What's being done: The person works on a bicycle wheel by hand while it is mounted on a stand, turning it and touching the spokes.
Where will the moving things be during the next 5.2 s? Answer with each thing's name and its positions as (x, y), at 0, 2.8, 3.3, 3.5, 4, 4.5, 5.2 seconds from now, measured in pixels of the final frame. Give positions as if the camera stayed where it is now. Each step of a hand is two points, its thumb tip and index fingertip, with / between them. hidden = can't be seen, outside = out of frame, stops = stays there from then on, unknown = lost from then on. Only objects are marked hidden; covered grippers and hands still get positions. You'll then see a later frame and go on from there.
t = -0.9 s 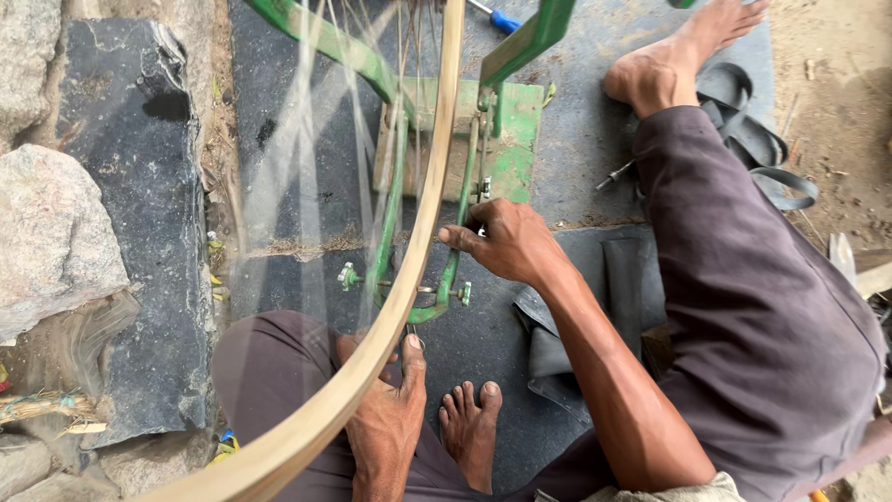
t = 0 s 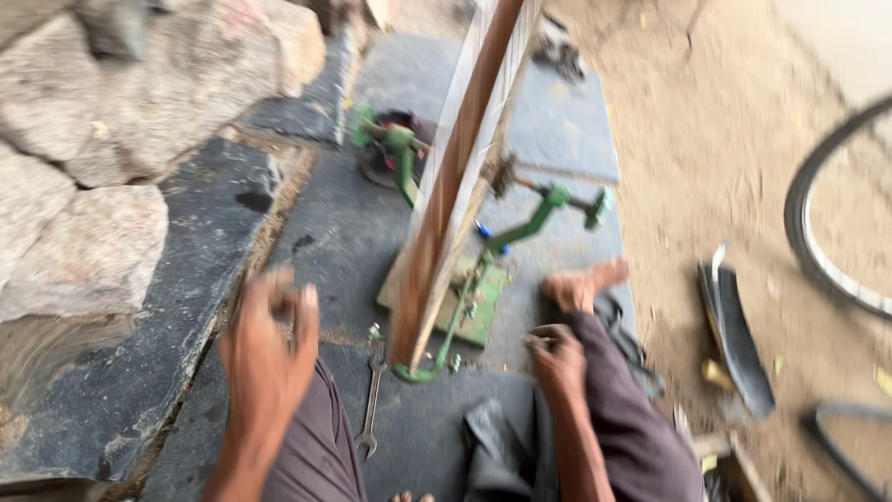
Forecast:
rusty spoked bicycle wheel: (460, 174) (517, 164) (567, 164) (544, 163) (457, 159) (528, 169) (538, 177)
small round metal spoke key: hidden (553, 253) (588, 215) (604, 226) (610, 226) (597, 232) (579, 241)
right hand: (529, 335)/(535, 330) (558, 253)/(532, 245) (592, 206)/(565, 194) (605, 218)/(584, 202) (615, 226)/(603, 210) (594, 234)/(586, 224) (580, 233)/(570, 224)

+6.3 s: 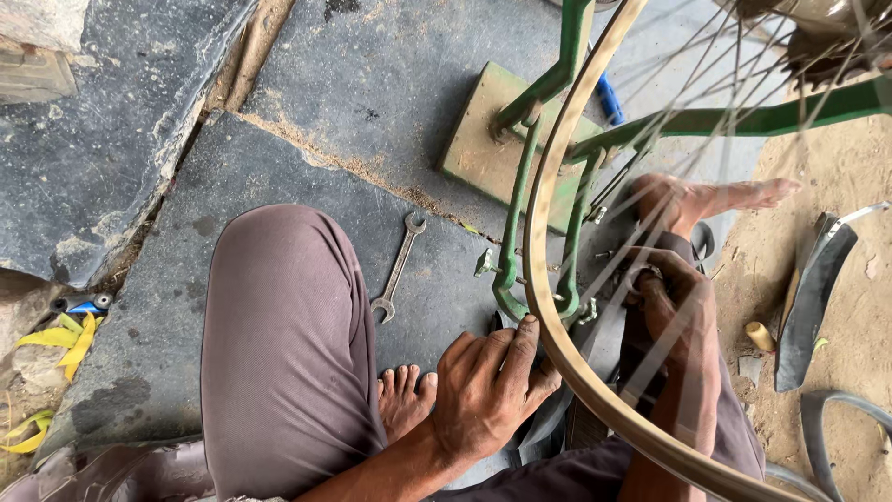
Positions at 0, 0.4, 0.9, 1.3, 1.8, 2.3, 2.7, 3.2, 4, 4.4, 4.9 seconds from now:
rusty spoked bicycle wheel: (697, 209) (685, 210) (691, 213) (704, 220) (703, 218) (723, 228) (736, 221) (623, 130) (522, 150) (449, 125) (468, 126)
small round metal spoke key: (643, 282) (642, 280) (641, 277) (640, 269) (638, 283) (633, 273) (588, 272) (577, 260) (559, 240) (546, 245) (549, 240)
left hand: (567, 363)/(531, 316) (566, 366)/(530, 318) (632, 427)/(596, 361) (589, 379)/(564, 331) (564, 367)/(539, 321) (532, 333)/(520, 320) (528, 331)/(526, 306) (498, 327)/(511, 295) (509, 345)/(523, 326) (480, 312)/(473, 297) (473, 313)/(457, 285)
right hand: (648, 278)/(629, 253) (647, 279)/(629, 256) (652, 280)/(630, 254) (646, 273)/(628, 250) (652, 280)/(630, 252) (642, 267)/(631, 250) (600, 268)/(595, 245) (597, 249)/(603, 221) (569, 241)/(563, 225) (551, 251)/(543, 241) (559, 245)/(555, 221)

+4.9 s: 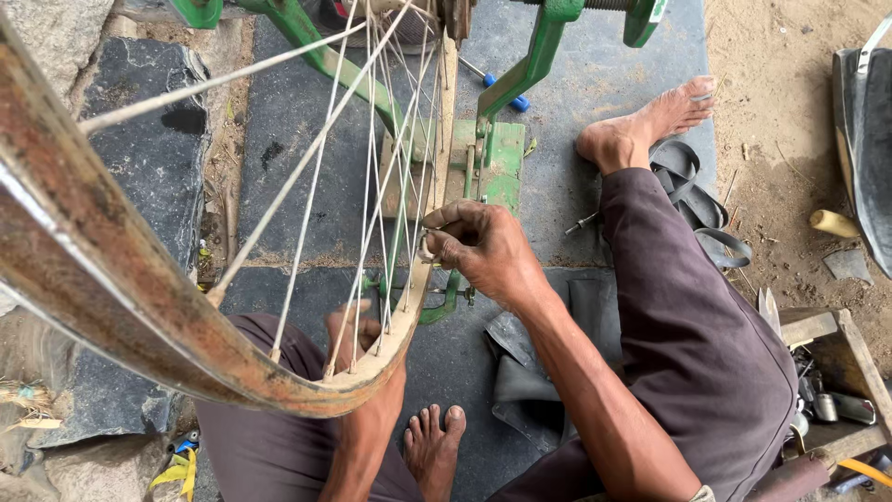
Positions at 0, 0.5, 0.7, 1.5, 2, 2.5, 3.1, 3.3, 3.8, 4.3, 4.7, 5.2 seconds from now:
rusty spoked bicycle wheel: (314, 202) (322, 231) (319, 239) (319, 245) (313, 241) stops
small round metal spoke key: (428, 244) (405, 271) (394, 278) (412, 256) (411, 245) (409, 233) (394, 273) (396, 273) (404, 263) (397, 273) (400, 258) (405, 260)
left hand: (401, 330)/(380, 313) (449, 427)/(431, 420) (447, 422)/(423, 419) (446, 410)/(423, 417) (383, 375)/(358, 324) (390, 334)/(372, 278) (386, 320)/(376, 274) (384, 314)/(378, 272) (384, 303)/(386, 261) (393, 308)/(388, 270) (390, 315)/(379, 280) (392, 316)/(379, 283)
right hand: (437, 244)/(427, 226) (416, 276)/(409, 268) (405, 278)/(404, 269) (406, 253)/(414, 245) (446, 230)/(429, 224) (417, 232)/(410, 222) (408, 269)/(383, 258) (415, 272)/(386, 258) (424, 273)/(391, 252) (403, 282)/(393, 255) (386, 264)/(413, 260) (394, 257)/(415, 257)

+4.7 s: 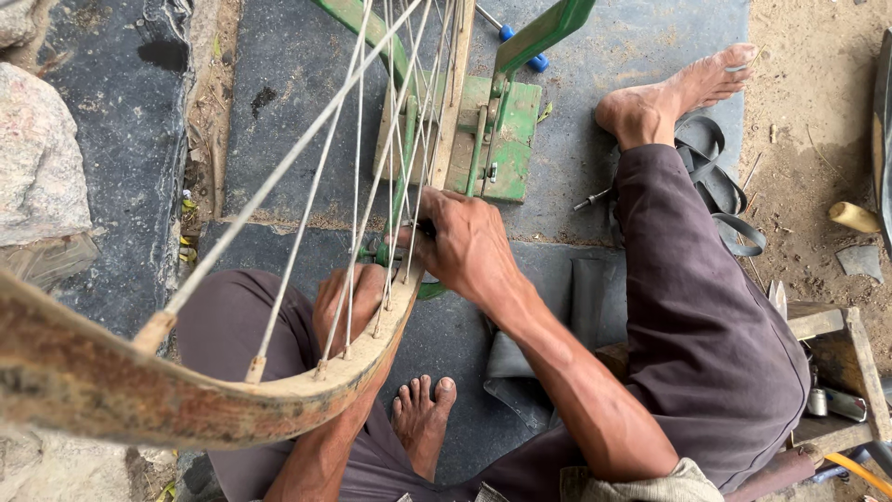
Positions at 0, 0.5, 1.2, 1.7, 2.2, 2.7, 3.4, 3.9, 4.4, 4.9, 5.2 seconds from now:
rusty spoked bicycle wheel: (321, 209) (321, 206) (322, 207) (324, 207) (319, 195) (329, 197) (319, 208) (315, 207) (318, 215) (311, 181) (312, 185)
small round metal spoke key: (414, 233) (419, 235) (414, 242) (414, 241) (429, 243) (452, 214) (415, 244) (413, 241) (414, 251) (416, 244) (416, 244)
left hand: (401, 295)/(391, 257) (403, 296)/(392, 260) (402, 297)/(391, 265) (403, 296)/(390, 266) (407, 295)/(394, 268) (409, 297)/(395, 272) (403, 287)/(387, 250) (408, 287)/(396, 233) (405, 283)/(395, 246) (411, 289)/(402, 258) (406, 280)/(402, 266)
right hand: (399, 239)/(428, 236) (407, 231)/(429, 232) (415, 262)/(393, 232) (405, 258)/(405, 231) (437, 231)/(430, 227) (456, 207)/(444, 195) (429, 249)/(423, 232) (428, 255)/(420, 231) (424, 246)/(419, 224) (426, 240)/(425, 229) (427, 245)/(426, 231)

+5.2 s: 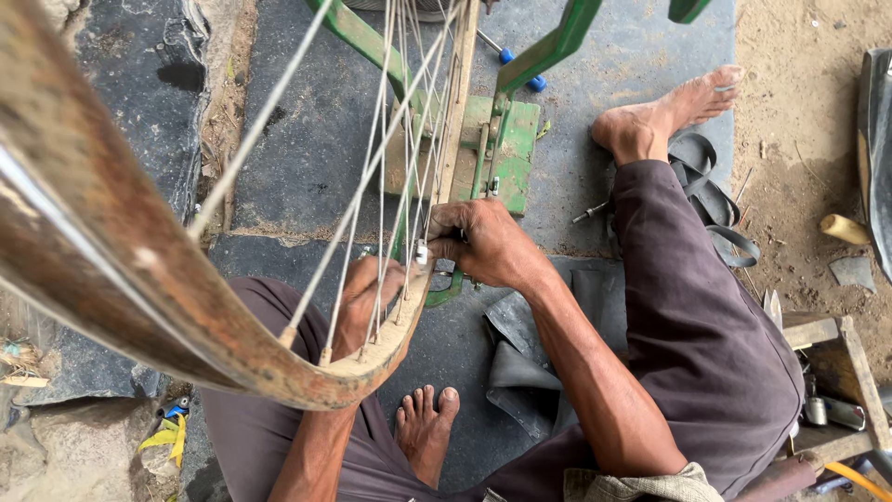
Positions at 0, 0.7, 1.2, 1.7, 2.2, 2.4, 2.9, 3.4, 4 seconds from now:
rusty spoked bicycle wheel: (321, 195) (315, 169) (307, 178) (337, 179) (328, 160) (340, 144) (346, 156) (334, 211) (340, 211)
small round metal spoke key: (421, 252) (424, 262) (429, 252) (437, 250) (437, 252) (433, 258) (412, 276) (403, 279) (470, 210)
left hand: (410, 287)/(407, 274) (413, 302)/(409, 278) (414, 305)/(402, 286) (406, 328)/(386, 284) (418, 309)/(400, 278) (413, 288)/(384, 242) (412, 294)/(397, 266) (416, 311)/(395, 269) (274, 334)/(325, 308)
right hand: (432, 253)/(430, 240) (413, 249)/(431, 248) (417, 265)/(422, 244) (419, 266)/(432, 254) (421, 267)/(434, 254) (423, 269)/(438, 257) (423, 281)/(418, 270) (423, 289)/(419, 282) (475, 216)/(472, 230)

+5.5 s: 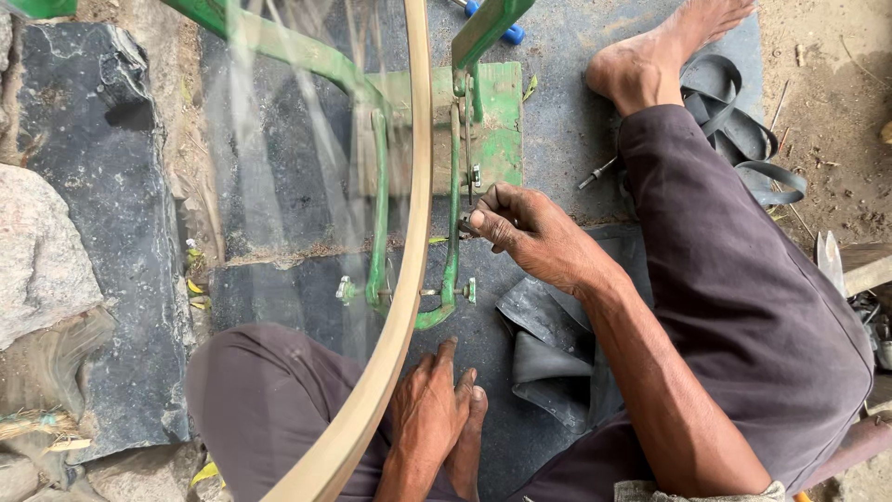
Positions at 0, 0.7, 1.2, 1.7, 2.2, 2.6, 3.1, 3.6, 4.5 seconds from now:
rusty spoked bicycle wheel: (362, 216) (352, 218) (268, 184) (414, 74) (419, 126) (417, 151) (404, 176) (398, 178) (310, 242)
small round metal spoke key: (468, 224) (463, 229) (533, 226) (538, 237) (545, 250) (550, 247) (535, 247) (529, 241) (528, 244)
left hand: (472, 372)/(449, 337) (472, 381)/(448, 345) (421, 371)/(393, 334) (378, 346)/(365, 332) (408, 330)/(398, 324) (401, 335)/(388, 320) (347, 257)/(345, 270) (355, 280)/(364, 271) (372, 414)/(384, 374)
right hand: (469, 218)/(479, 233) (461, 222)/(474, 236) (515, 227)/(530, 238) (519, 272)/(524, 270) (545, 234)/(543, 240) (558, 222)/(554, 226) (545, 222)/(547, 233) (539, 220)/(538, 225) (540, 221)/(532, 226)

